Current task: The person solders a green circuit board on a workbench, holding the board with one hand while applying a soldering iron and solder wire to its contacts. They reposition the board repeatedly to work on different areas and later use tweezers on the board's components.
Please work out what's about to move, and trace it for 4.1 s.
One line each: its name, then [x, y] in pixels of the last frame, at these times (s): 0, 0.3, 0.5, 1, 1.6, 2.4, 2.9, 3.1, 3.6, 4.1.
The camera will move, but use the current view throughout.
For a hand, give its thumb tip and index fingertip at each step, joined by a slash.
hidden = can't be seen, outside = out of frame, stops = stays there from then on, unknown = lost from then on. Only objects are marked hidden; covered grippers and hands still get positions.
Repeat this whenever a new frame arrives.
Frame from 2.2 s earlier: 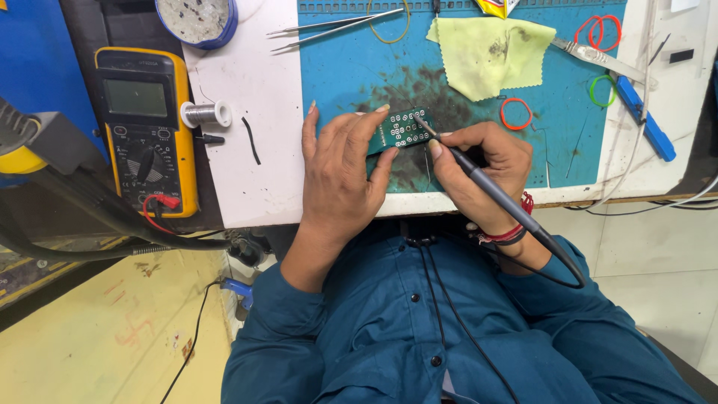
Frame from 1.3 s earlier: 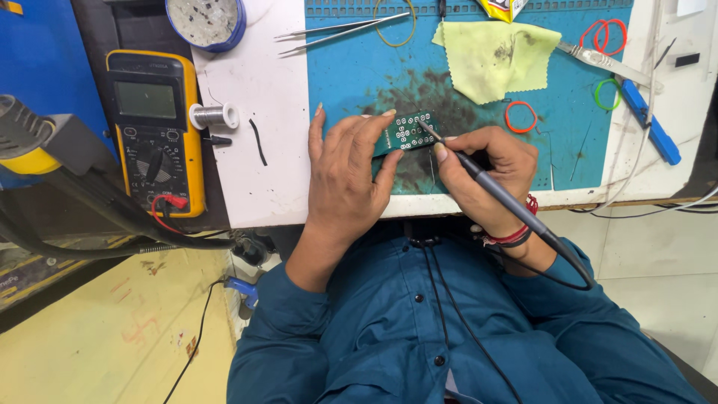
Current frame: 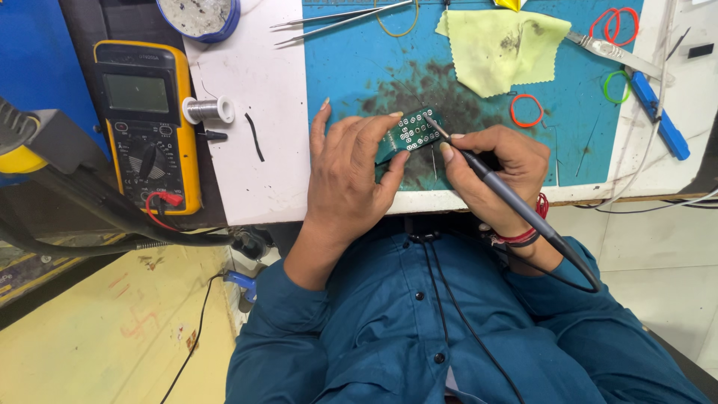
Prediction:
green circuit board: [397, 137] [397, 137] [397, 137] [400, 139] [408, 127] [399, 113] [397, 106] stops
gray and black soldering iron: [497, 184] [498, 184] [498, 184] [509, 184] [526, 185] [509, 196] [502, 189] stops
left hand: [403, 155]/[394, 114] [402, 156]/[393, 120] [402, 156]/[392, 122] [404, 156]/[395, 126] [409, 145]/[411, 122] [412, 161]/[409, 138] stops
right hand: [450, 146]/[459, 139] [449, 146]/[457, 141] [448, 147]/[457, 139] [461, 144]/[470, 137] [481, 146]/[496, 132] [453, 161]/[464, 156] [450, 157]/[460, 151] stops

